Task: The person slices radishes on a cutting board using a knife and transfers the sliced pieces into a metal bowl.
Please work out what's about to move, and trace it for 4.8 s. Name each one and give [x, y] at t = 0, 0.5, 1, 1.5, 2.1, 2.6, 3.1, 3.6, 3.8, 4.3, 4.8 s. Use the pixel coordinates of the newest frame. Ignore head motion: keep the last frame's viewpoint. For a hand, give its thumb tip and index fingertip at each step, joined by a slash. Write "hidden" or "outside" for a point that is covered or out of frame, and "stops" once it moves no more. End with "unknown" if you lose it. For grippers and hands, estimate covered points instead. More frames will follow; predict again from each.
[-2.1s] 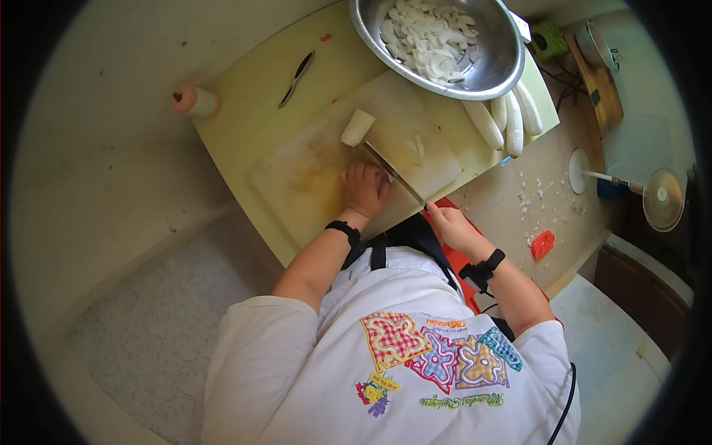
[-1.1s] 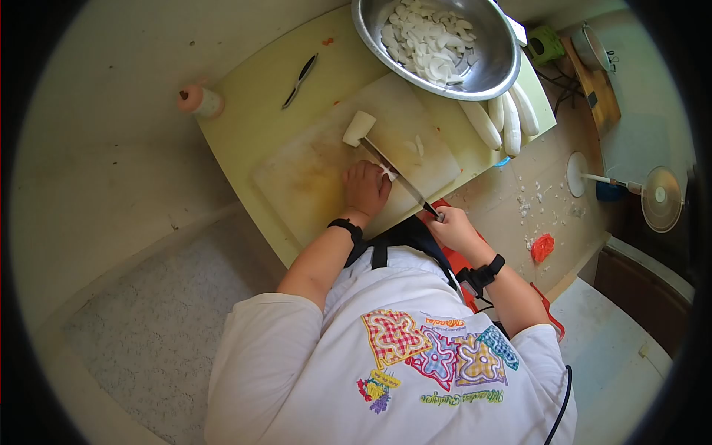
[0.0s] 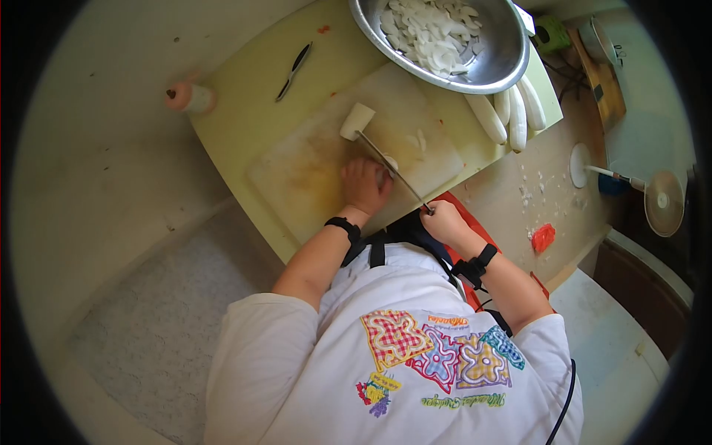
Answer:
white radish chunk: [356, 121] [356, 121] [356, 121] [358, 118] [327, 112] [320, 114] stops
left hand: [386, 176]/[380, 168] [384, 174]/[378, 167] [385, 173]/[380, 168] [356, 128]/[338, 112] [328, 125]/[313, 111] [377, 185]/[369, 169] [379, 184]/[372, 173] [380, 175]/[372, 171] stops
right hand: [423, 213]/[423, 214] [423, 211]/[422, 213] [432, 225]/[435, 230] [432, 223]/[435, 225] [432, 224]/[433, 224] [432, 222]/[433, 228] [429, 225]/[435, 228] [432, 227]/[434, 228] [433, 225]/[434, 228] [431, 224]/[432, 227] [425, 218]/[425, 220]

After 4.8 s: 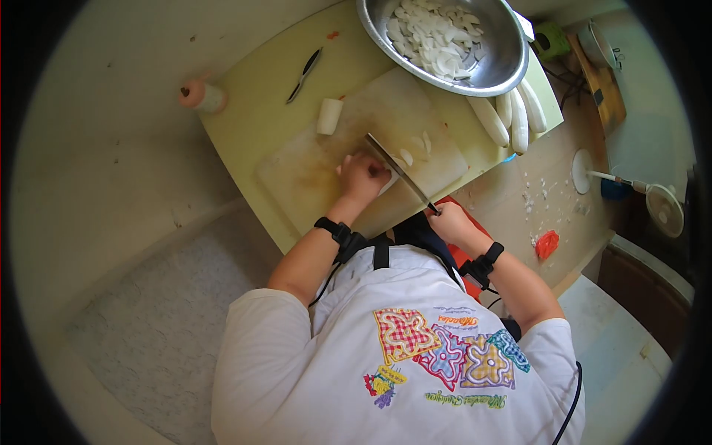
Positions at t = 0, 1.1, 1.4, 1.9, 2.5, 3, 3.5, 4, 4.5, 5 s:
steel cleaver: [400, 172] [414, 185] [434, 217] [416, 266] [415, 268] [441, 241] [444, 221] [441, 210] [448, 213] [470, 197]
bunch of thin radish slices: hidden [430, 183] [445, 201] hidden hidden [419, 231] [404, 155] [421, 155] [414, 153] [408, 152]
left hand: [388, 174]/[378, 172] [344, 169]/[336, 158] [422, 222]/[424, 180] [470, 267]/[484, 214] [460, 229]/[457, 209] [452, 153]/[444, 154] [411, 128]/[409, 132] [443, 170]/[432, 152] [424, 161]/[419, 154] [398, 165]/[390, 154]
right hand: [431, 217]/[431, 220] [449, 226]/[458, 223] [473, 243]/[486, 243] [464, 268]/[476, 266] [467, 261]/[477, 255] [490, 239]/[499, 228] [498, 223]/[506, 214] [494, 217]/[502, 208] [499, 220]/[508, 211] [512, 217]/[519, 213]

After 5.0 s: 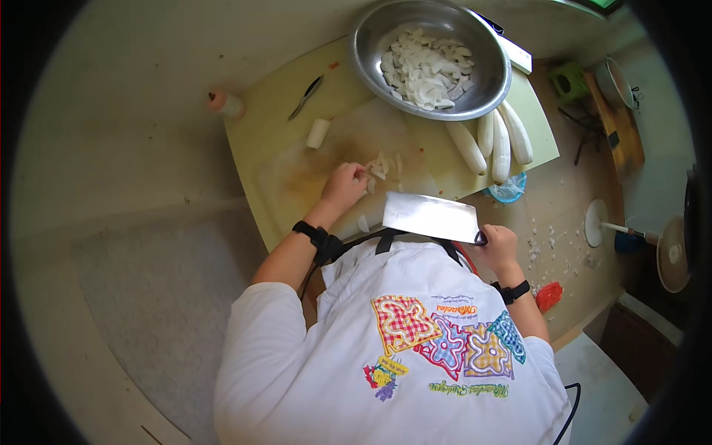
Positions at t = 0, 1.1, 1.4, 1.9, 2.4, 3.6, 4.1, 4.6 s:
steel cleaver: [432, 217] [449, 193] [449, 191] stops
bunch of thin radish slices: [378, 169] [386, 169] [384, 169] [396, 167] [405, 112] hidden hidden hidden
few thin radish slices: hidden hidden hidden hidden [383, 181] [384, 188] [412, 111] hidden
left hand: [365, 179]/[362, 170] [383, 180]/[376, 171] [378, 178]/[367, 155] [389, 177]/[387, 164] [407, 121]/[403, 108] [375, 187]/[375, 181] [401, 106]/[398, 100] [384, 51]/[404, 58]
right hand: [475, 242]/[482, 238] [476, 232]/[482, 236] [474, 227]/[480, 232] [472, 233]/[475, 236] stops

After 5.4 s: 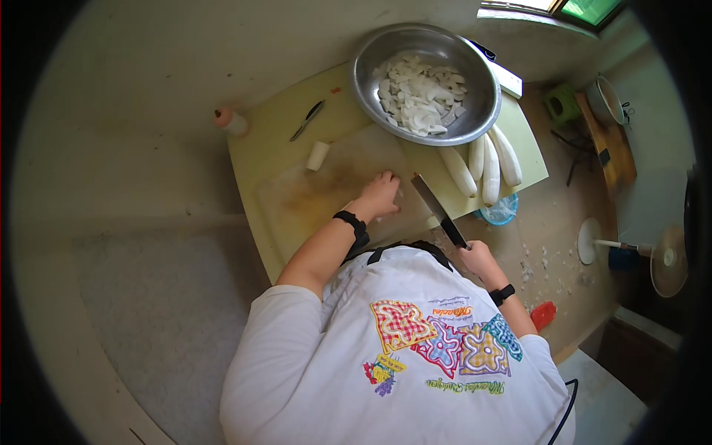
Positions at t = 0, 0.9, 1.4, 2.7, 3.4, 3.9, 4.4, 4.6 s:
small radish slivers: [397, 191] [399, 209] [402, 83] hidden hidden hidden hidden hidden
left hand: [394, 208]/[398, 182] [391, 220]/[394, 217] [408, 109]/[411, 85] [382, 218]/[385, 213] [395, 216]/[400, 208] [393, 222]/[395, 216] [400, 125]/[392, 110] [370, 160]/[365, 147]

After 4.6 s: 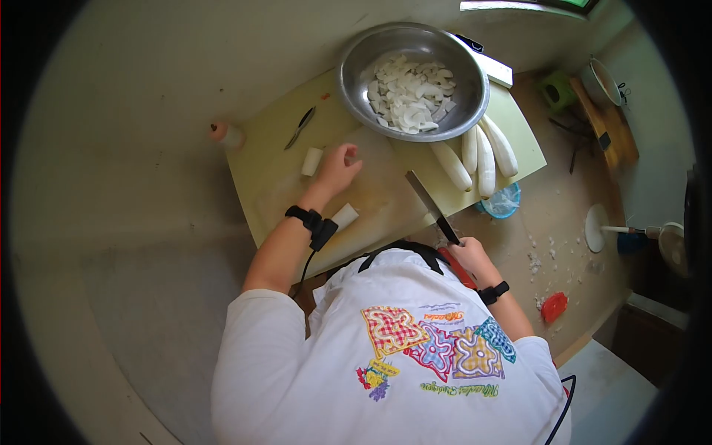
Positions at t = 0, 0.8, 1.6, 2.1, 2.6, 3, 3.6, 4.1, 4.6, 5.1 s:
steel cleaver: [432, 206] [363, 227] [360, 233] [360, 227] [355, 222] [352, 219] [344, 204] [343, 204] [371, 228] [352, 208]
left hand: [360, 163]/[354, 150] [344, 227]/[347, 215] [346, 226]/[348, 213] [344, 226]/[347, 212] [346, 219]/[345, 211] stops
right hand: [448, 246]/[456, 254] [388, 255]/[401, 276] [376, 261]/[391, 280] [378, 256]/[391, 278] [377, 252]/[392, 276] [374, 248]/[391, 273] [364, 230]/[380, 252] [361, 231]/[378, 255] [387, 264]/[399, 275] [369, 241]/[376, 243]

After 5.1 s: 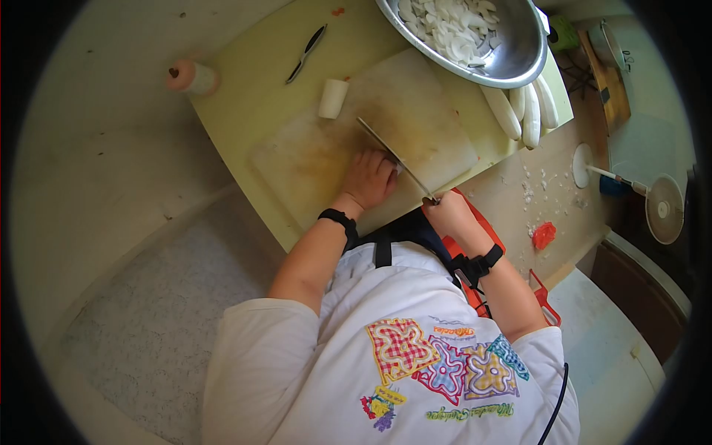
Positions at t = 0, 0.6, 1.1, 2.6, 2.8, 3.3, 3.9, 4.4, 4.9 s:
steel cleaver: [395, 158] [399, 153] [394, 159] [385, 146] [385, 143] [396, 150] [392, 154] [399, 164] [422, 186]
right hand: [426, 201]/[429, 201] [433, 202]/[437, 204] [430, 209]/[434, 208] [420, 196]/[425, 200] [421, 192]/[425, 195] [424, 201]/[430, 205] [423, 204]/[429, 207] [432, 213]/[436, 215] [456, 237]/[459, 243]

